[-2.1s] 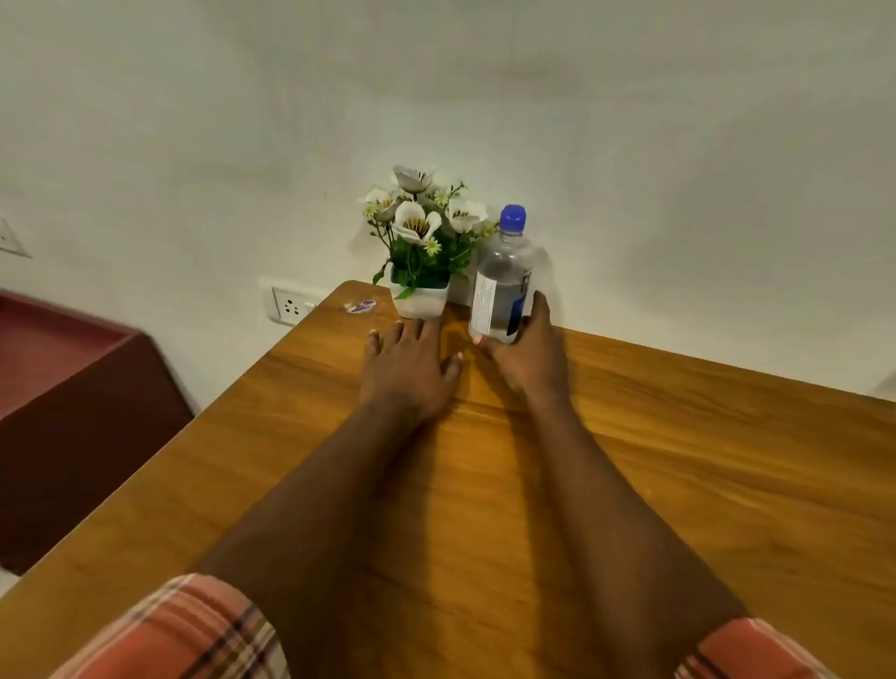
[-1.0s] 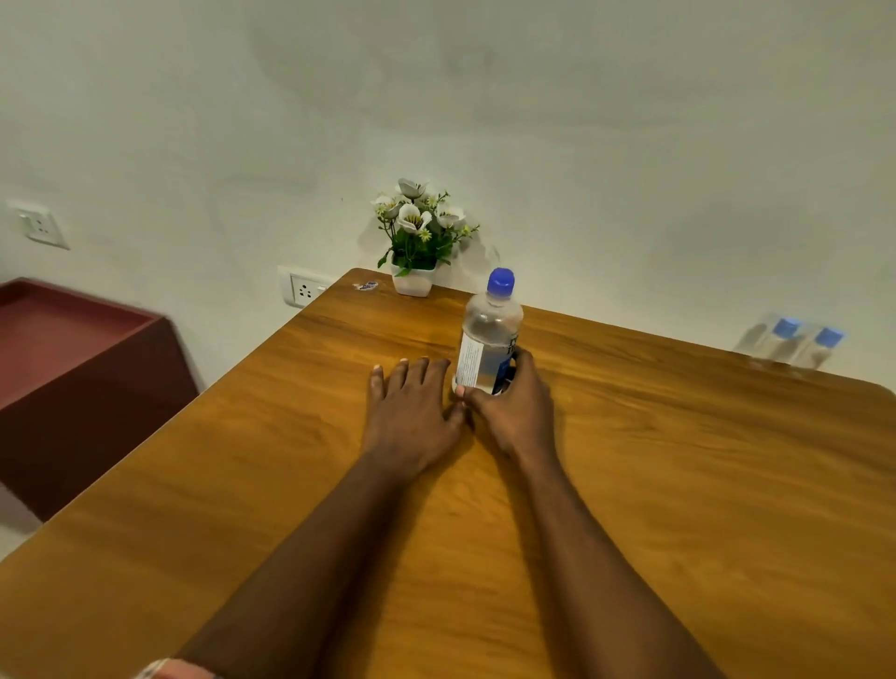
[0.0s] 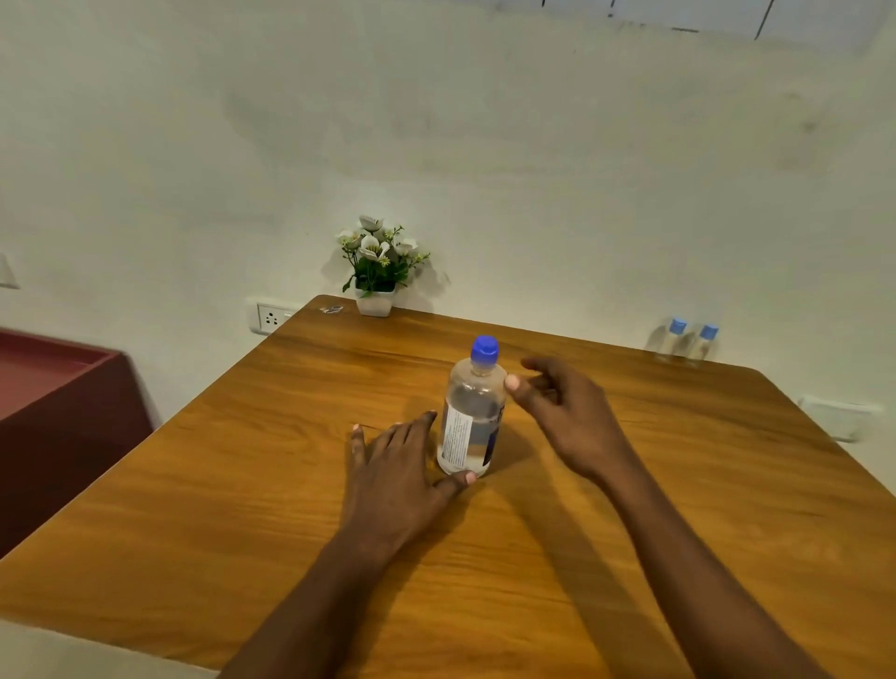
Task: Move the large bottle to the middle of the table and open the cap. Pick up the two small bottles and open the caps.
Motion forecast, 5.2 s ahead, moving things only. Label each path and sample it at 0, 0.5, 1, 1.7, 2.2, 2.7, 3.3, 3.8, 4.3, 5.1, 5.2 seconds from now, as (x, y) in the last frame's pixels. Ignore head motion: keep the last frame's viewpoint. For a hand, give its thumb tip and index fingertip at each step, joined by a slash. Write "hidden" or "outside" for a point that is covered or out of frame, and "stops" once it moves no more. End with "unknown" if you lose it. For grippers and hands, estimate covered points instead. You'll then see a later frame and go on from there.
large clear plastic bottle: (472, 416) (472, 415) (473, 415) (474, 413) (470, 412) (462, 404) (446, 397) stops
dark blue cap: (484, 350) (484, 355) (484, 354) (486, 356) (499, 339) (513, 412) (491, 408) stops
left hand: (477, 466)/(430, 398) (482, 453)/(444, 401) (483, 452)/(443, 402) (483, 452)/(444, 401) (478, 454)/(442, 401) (473, 443)/(434, 392) (458, 436)/(419, 388) (432, 456)/(396, 410) (555, 509)/(545, 460) (628, 390)/(614, 371) (626, 379)/(614, 362)
right hand: (502, 377)/(521, 354) (464, 343)/(477, 341) (444, 331)/(492, 344) (455, 350)/(488, 349) (495, 356)/(472, 322) (508, 423)/(515, 390) (489, 413)/(507, 368) (511, 428)/(526, 391) (560, 458)/(555, 431) (669, 374)/(691, 358) (666, 362)/(685, 347)

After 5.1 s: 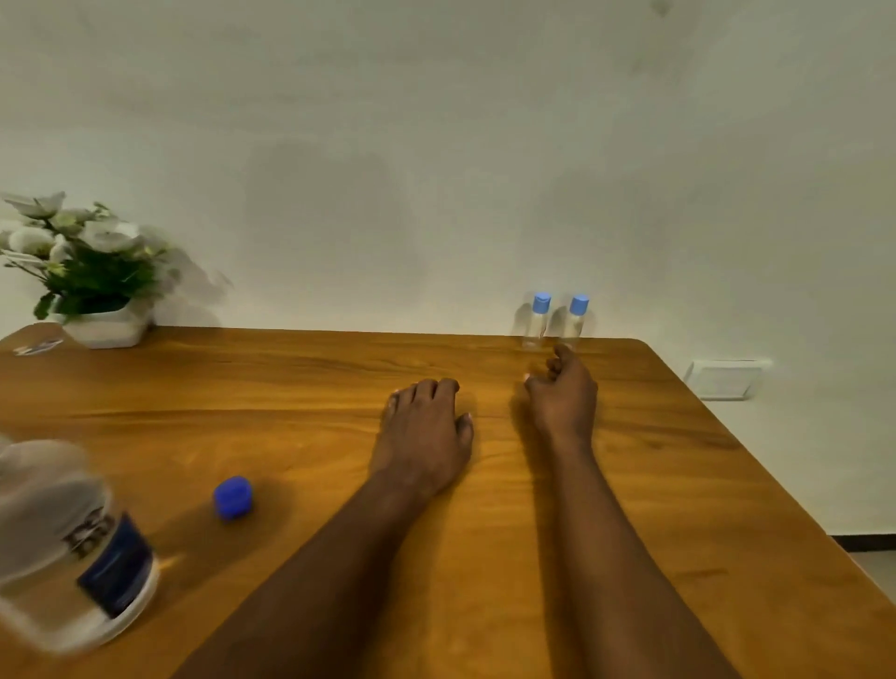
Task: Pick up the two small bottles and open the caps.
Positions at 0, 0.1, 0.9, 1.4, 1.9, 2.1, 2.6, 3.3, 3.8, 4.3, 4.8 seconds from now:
small clear bottle: (536, 326) (536, 326) (522, 366) (401, 496) (301, 559) (303, 562) (310, 564) (309, 563) (316, 571) (319, 576) (309, 562)
small light blue cap: (542, 302) (542, 302) (528, 341) (420, 458) (350, 526) (354, 538) (359, 541) (364, 552) (377, 559) (383, 568) (361, 527)
left hand: (471, 409)/(457, 381) (475, 390)/(462, 365) (462, 405)/(452, 376) (373, 548)/(379, 476) (305, 568)/(303, 498) (301, 567)/(304, 505) (301, 579)/(306, 512) (295, 576)/(300, 509) (291, 575)/(303, 505) (292, 578)/(306, 507) (317, 595)/(310, 520)
right hand: (530, 372)/(558, 344) (530, 353)/(553, 330) (500, 375)/(516, 369) (372, 517)/(395, 500) (362, 486)/(355, 517) (365, 505)/(359, 521) (362, 540)/(348, 519) (362, 563)/(363, 506) (369, 577)/(370, 536) (373, 581)/(368, 559) (357, 556)/(350, 502)

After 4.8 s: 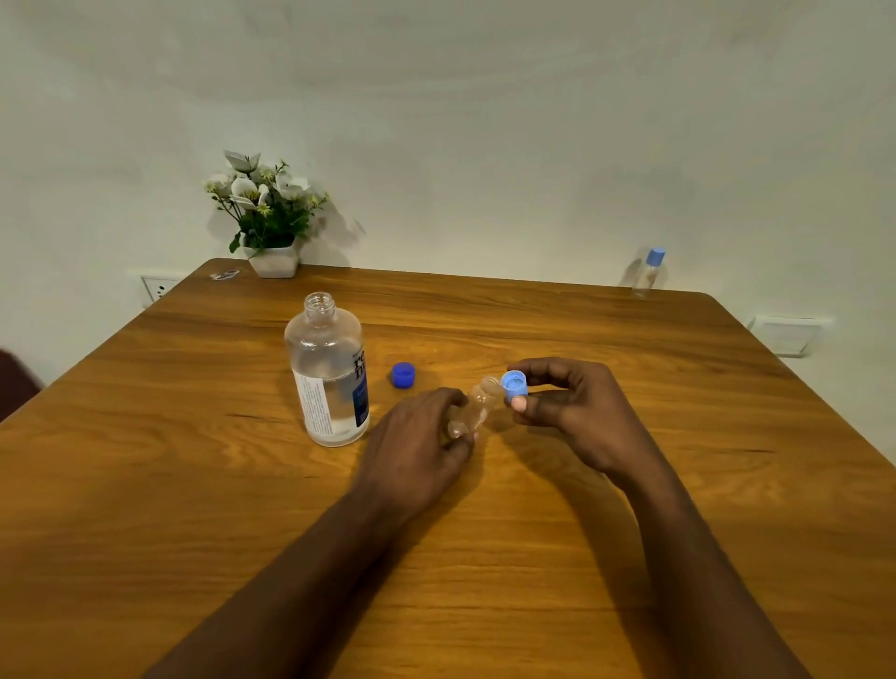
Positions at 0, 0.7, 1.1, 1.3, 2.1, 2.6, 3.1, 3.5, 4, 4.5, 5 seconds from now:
small clear bottle: (645, 279) (645, 279) (645, 279) (645, 279) (645, 279) (645, 279) (645, 279) (646, 286) (654, 355) (570, 438) (541, 447)
small light blue cap: (655, 258) (655, 258) (655, 258) (655, 258) (655, 258) (655, 258) (655, 258) (656, 263) (667, 329) (592, 407) (574, 421)
left hand: (480, 430)/(469, 386) (467, 433)/(454, 385) (471, 440)/(446, 381) (464, 455)/(434, 384) (593, 488)/(596, 444) (633, 383)/(623, 357) (635, 315)/(626, 298) (631, 314)/(624, 294) (635, 377)/(623, 354) (553, 465)/(551, 423) (540, 461)/(530, 423)
right hand: (512, 403)/(507, 368) (501, 375)/(516, 339) (497, 387)/(522, 334) (501, 396)/(531, 340) (577, 443)/(592, 380) (661, 362)/(684, 337) (642, 299)/(670, 274) (632, 301)/(653, 281) (630, 371)/(641, 360) (539, 468)/(561, 459) (576, 399)/(573, 411)

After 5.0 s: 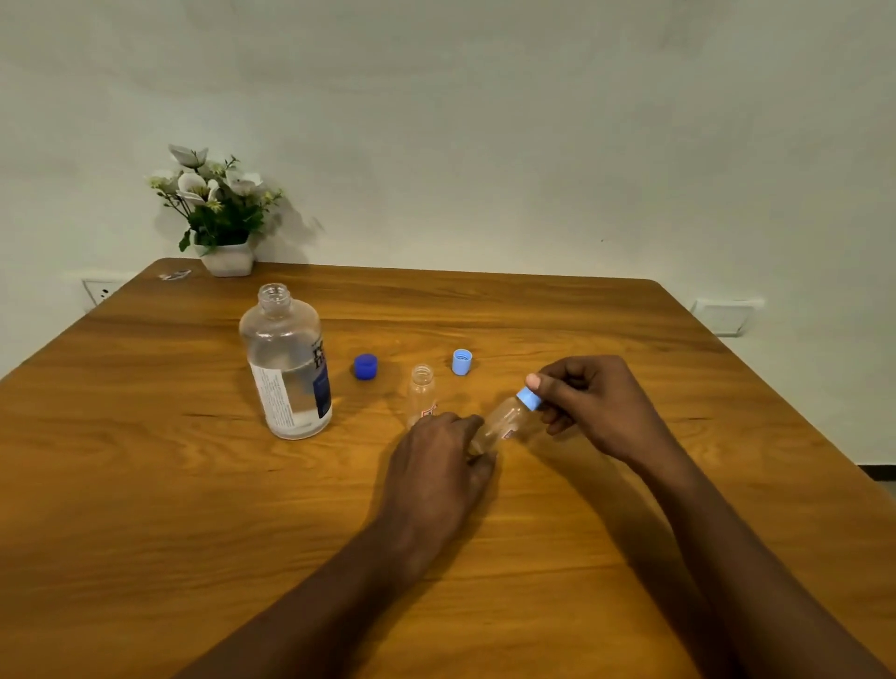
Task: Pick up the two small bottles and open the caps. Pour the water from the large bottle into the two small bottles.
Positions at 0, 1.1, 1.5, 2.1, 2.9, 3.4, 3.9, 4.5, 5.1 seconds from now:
small clear bottle: (500, 424) (509, 435) (512, 435) (512, 433) (518, 431) (502, 429) (503, 429) (503, 432) (411, 447)
small light blue cap: (529, 398) (551, 415) (555, 416) (552, 409) (563, 412) (555, 381) (548, 382) stops
left hand: (499, 438)/(490, 403) (499, 453)/(499, 410) (502, 453)/(499, 413) (502, 453)/(499, 408) (505, 452)/(503, 406) (509, 454)/(504, 421) (498, 457)/(483, 401) (457, 488)/(457, 447) (359, 478)/(359, 449)
right hand: (530, 377)/(529, 390) (548, 382)/(554, 429) (560, 434)/(548, 407) (557, 437)/(542, 370) (565, 432)/(553, 394) (548, 398)/(551, 360) (552, 397)/(580, 351) (479, 465)/(515, 404) (409, 479)/(412, 426)

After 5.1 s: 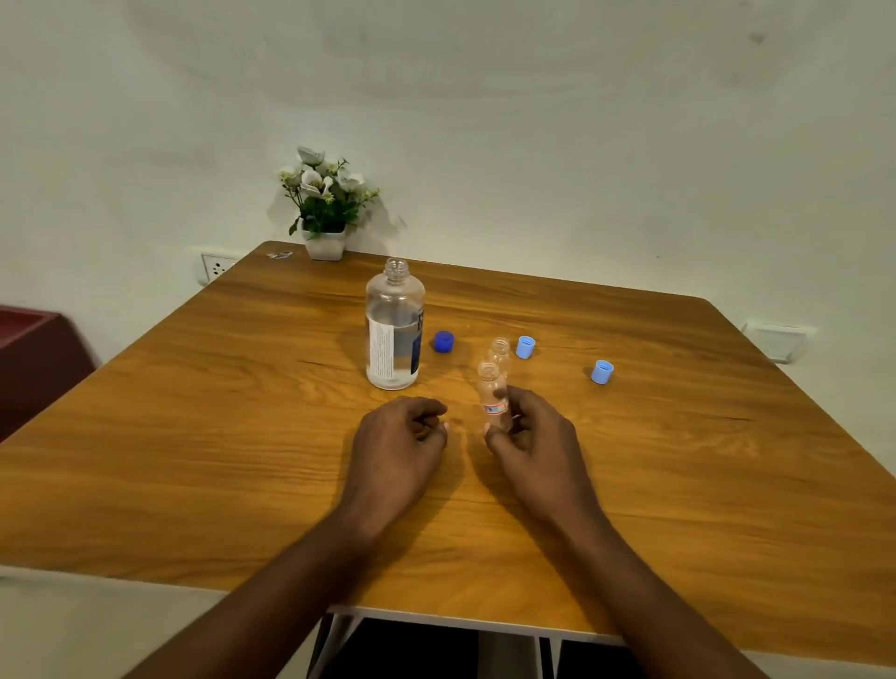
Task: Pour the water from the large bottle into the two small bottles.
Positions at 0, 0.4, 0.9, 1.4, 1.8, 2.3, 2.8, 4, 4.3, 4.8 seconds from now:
large clear plastic bottle: (395, 328) (395, 328) (394, 321) (369, 322) (374, 327) (374, 329) (367, 324) stops
small clear bottle: (493, 396) (445, 385) (444, 370) (440, 369) (431, 373) stops
left hand: (447, 418)/(446, 397) (390, 389)/(353, 339) (420, 364)/(381, 311) (382, 358)/(351, 299) (361, 360)/(348, 299) (356, 356)/(348, 299) (341, 346)/(337, 289) (330, 330)/(333, 277) stops
right hand: (486, 425)/(491, 384) (435, 413)/(451, 374) (430, 393)/(442, 362) (427, 400)/(436, 367) (422, 401)/(427, 369) (422, 403)/(427, 370) (422, 403)/(424, 369) (421, 409)/(425, 370) (421, 409)/(422, 372) (422, 409)/(419, 378)

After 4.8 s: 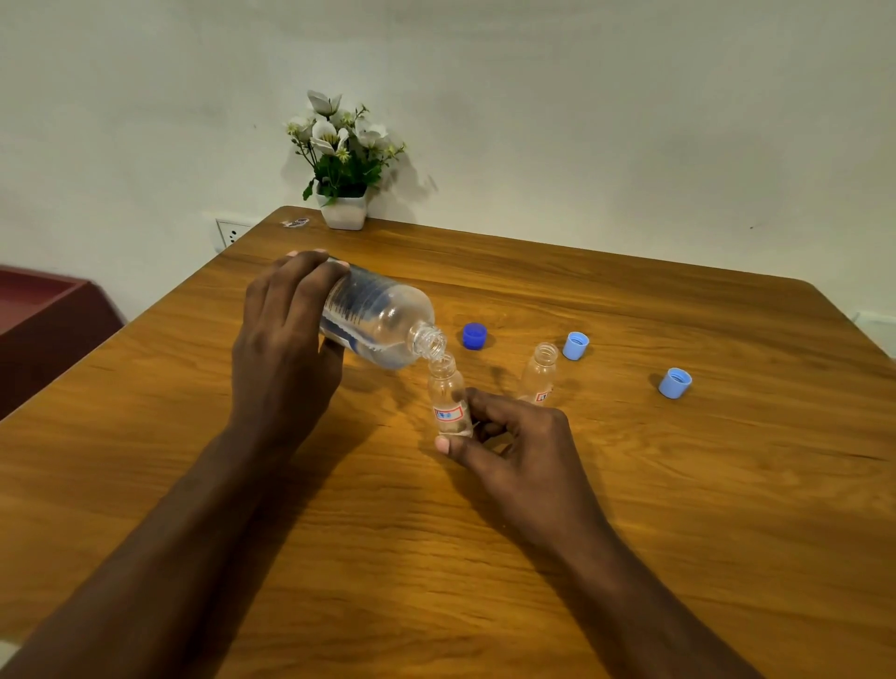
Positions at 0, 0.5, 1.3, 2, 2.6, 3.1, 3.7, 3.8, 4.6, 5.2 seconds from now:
large clear plastic bottle: (372, 316) (373, 318) (373, 317) (372, 317) (374, 317) (373, 317) (373, 318) (373, 318) (377, 321) (390, 334)
left hand: (332, 329)/(332, 265) (333, 328)/(331, 267) (331, 329)/(331, 267) (328, 326)/(331, 265) (331, 325)/(332, 266) (331, 323)/(332, 265) (330, 325)/(331, 265) (329, 328)/(332, 266) (335, 335)/(336, 270) (371, 369)/(356, 296)

